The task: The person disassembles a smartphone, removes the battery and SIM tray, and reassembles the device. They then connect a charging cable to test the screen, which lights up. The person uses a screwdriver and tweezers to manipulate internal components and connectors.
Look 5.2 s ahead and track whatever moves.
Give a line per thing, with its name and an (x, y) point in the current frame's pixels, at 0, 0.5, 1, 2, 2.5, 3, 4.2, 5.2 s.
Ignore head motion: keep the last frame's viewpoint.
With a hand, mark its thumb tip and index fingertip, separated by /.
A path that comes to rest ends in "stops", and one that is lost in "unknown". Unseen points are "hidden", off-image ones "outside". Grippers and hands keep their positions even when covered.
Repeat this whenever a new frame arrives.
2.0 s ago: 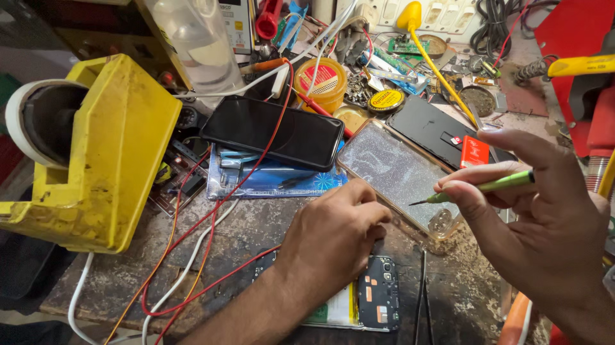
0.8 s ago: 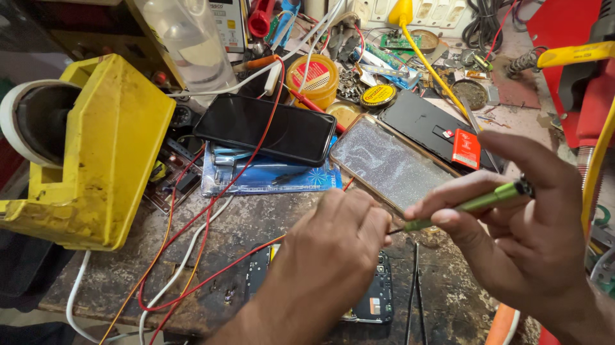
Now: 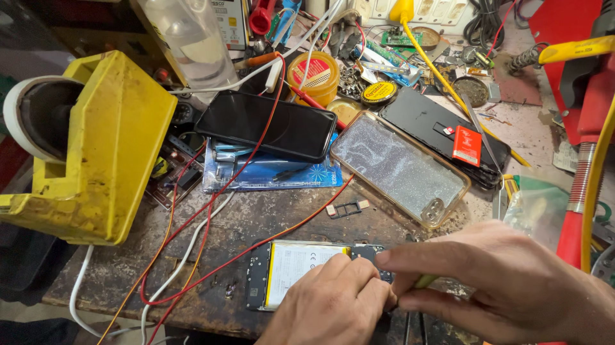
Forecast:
green precision screwdriver: (425, 281) (433, 265) (430, 274) (424, 289) (426, 287) (474, 183) (481, 191) (472, 192)
opened Oppo smartphone with exposed battery: (312, 268) (312, 268) (338, 269) (340, 267) (340, 266) (343, 274) stops
left hand: (382, 311)/(375, 302) (377, 306)/(378, 294) (367, 307)/(354, 225) (368, 310)/(356, 229) (368, 310)/(354, 229) (375, 276)/(362, 228) (379, 227)/(360, 193) (374, 222)/(352, 188)
right hand: (411, 305)/(391, 257) (409, 318)/(387, 284) (437, 326)/(398, 277) (440, 313)/(404, 258) (435, 311)/(403, 251) (453, 197)/(474, 129) (464, 197)/(507, 122) (454, 206)/(490, 159)

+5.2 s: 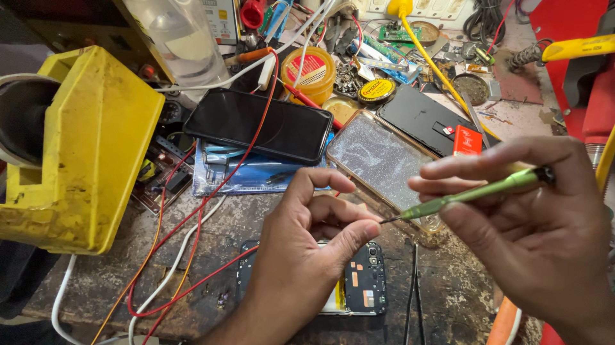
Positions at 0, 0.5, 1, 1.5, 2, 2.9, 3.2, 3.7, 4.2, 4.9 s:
green precision screwdriver: (473, 195) (421, 227) (409, 232) (385, 269) (405, 261) (447, 220) (487, 168) (484, 151) (477, 149) (461, 156)
opened Oppo smartphone with exposed battery: (336, 290) (336, 290) (336, 290) (331, 280) (333, 279) (333, 278) (322, 279) (318, 278) (318, 283) (311, 237)
left hand: (372, 225)/(349, 190) (365, 265)/(385, 210) (357, 272)/(376, 212) (360, 325)/(348, 215) (365, 325)/(344, 205) (367, 327)/(346, 211) (348, 338)/(319, 224) (313, 323)/(315, 231) (314, 330)/(309, 226) (301, 240)/(296, 203)
right hand: (454, 209)/(492, 161) (408, 252)/(429, 179) (398, 258)/(406, 197) (399, 282)/(393, 243) (417, 282)/(393, 222) (446, 232)/(480, 132) (470, 156)/(511, 117) (473, 143)/(517, 83) (465, 159)/(520, 106) (455, 162)/(453, 144)

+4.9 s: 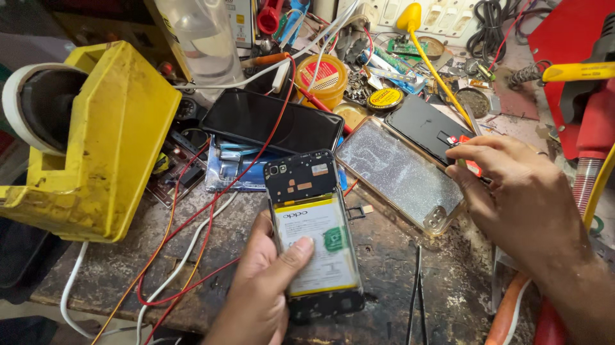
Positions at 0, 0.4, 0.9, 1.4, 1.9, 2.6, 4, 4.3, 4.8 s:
green precision screwdriver: (462, 165) (464, 170) (467, 178) stops
opened Oppo smartphone with exposed battery: (314, 238) (300, 244) (336, 237) (367, 213) (386, 243) (391, 240) (405, 237) (402, 235) (403, 243)
left hand: (305, 240)/(300, 205) (300, 253)/(288, 210) (338, 251)/(320, 199) (397, 249)/(300, 161) (426, 289)/(331, 166) (431, 293)/(340, 156) (375, 235)/(340, 157) (376, 228)/(341, 157) (375, 228)/(338, 160)
right hand: (456, 172)/(454, 154) (426, 192)/(427, 172) (380, 270)/(371, 199) (416, 280)/(364, 219) (430, 249)/(424, 240) (440, 254)/(441, 251) (419, 206)/(393, 207) (418, 209)/(390, 208) (410, 213)/(381, 214)

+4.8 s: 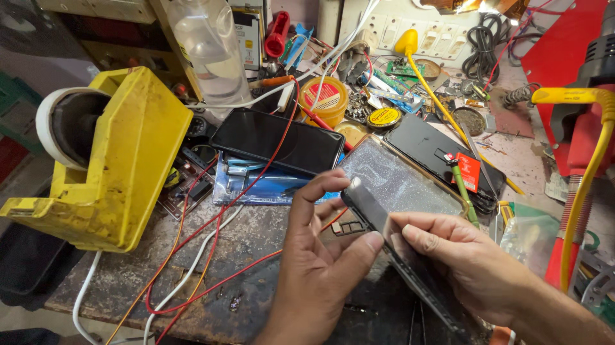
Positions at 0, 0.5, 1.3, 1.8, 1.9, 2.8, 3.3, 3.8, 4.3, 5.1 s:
opened Oppo smartphone with exposed battery: (404, 257) (404, 269) (390, 286) (394, 295) (396, 297) (393, 291) (378, 290) (379, 283) (378, 287) (375, 287)
left hand: (375, 241)/(339, 175) (378, 257)/(346, 181) (361, 287)/(330, 230) (366, 287)/(332, 243) (371, 287)/(336, 243) (360, 278)/(342, 242) (356, 279)/(337, 243) (361, 278)/(343, 242) (363, 280)/(342, 244) (358, 281)/(334, 250)
right hand: (410, 227)/(383, 228) (404, 244)/(372, 241) (388, 261)/(356, 244) (417, 260)/(404, 250) (420, 282)/(409, 268) (396, 291)/(401, 283) (387, 294)/(393, 287) (396, 297)/(402, 282) (394, 297)/(403, 282) (422, 329)/(393, 296)

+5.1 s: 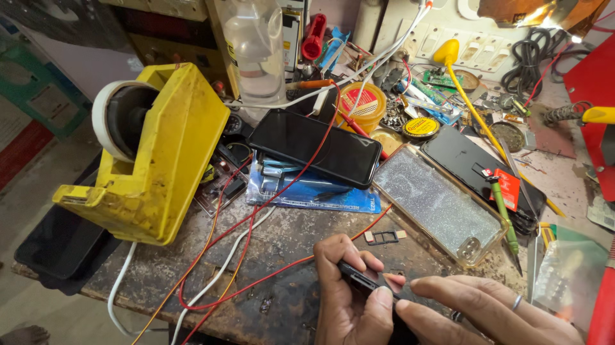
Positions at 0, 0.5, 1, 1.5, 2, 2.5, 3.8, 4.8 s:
opened Oppo smartphone with exposed battery: (399, 299) (411, 302) (411, 259) (408, 259) (398, 278) (390, 285) (384, 281) (427, 282)
left hand: (380, 291)/(358, 257) (380, 286)/(357, 250) (372, 273)/(341, 212) (385, 277)/(369, 222) (368, 270)/(351, 245) (361, 282)/(346, 264) (348, 272)/(336, 260) (383, 273)/(376, 268)
right hand: outside/(418, 310) (429, 326)/(427, 280) (453, 263)/(454, 212) (446, 254)/(441, 213) (418, 290)/(425, 253) (409, 298)/(415, 273) (430, 269)/(437, 239) unknown

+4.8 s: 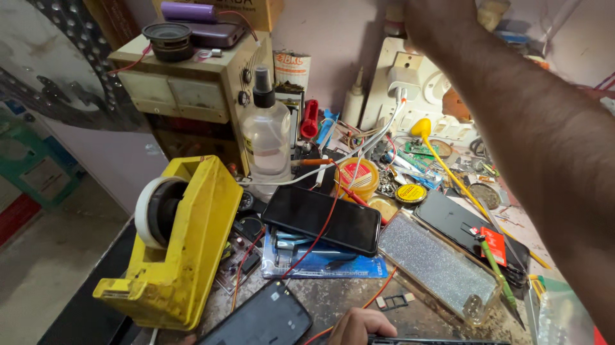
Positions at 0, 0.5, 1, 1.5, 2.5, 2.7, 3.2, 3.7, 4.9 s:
opened Oppo smartphone with exposed battery: (437, 341) (432, 339) (420, 338) (414, 341) outside outside (402, 344) outside outside
small white plastic pry tool: hidden hidden (395, 289) (395, 298) (397, 311) (426, 304) (422, 301) (422, 303) (430, 333)
left hand: (393, 335)/(384, 330) (388, 337)/(378, 325) (379, 307)/(376, 306) (373, 308)/(373, 297) (377, 305)/(376, 314) (376, 302)/(377, 310) (359, 285)/(356, 286) (388, 328)/(388, 306) outside/(400, 330)

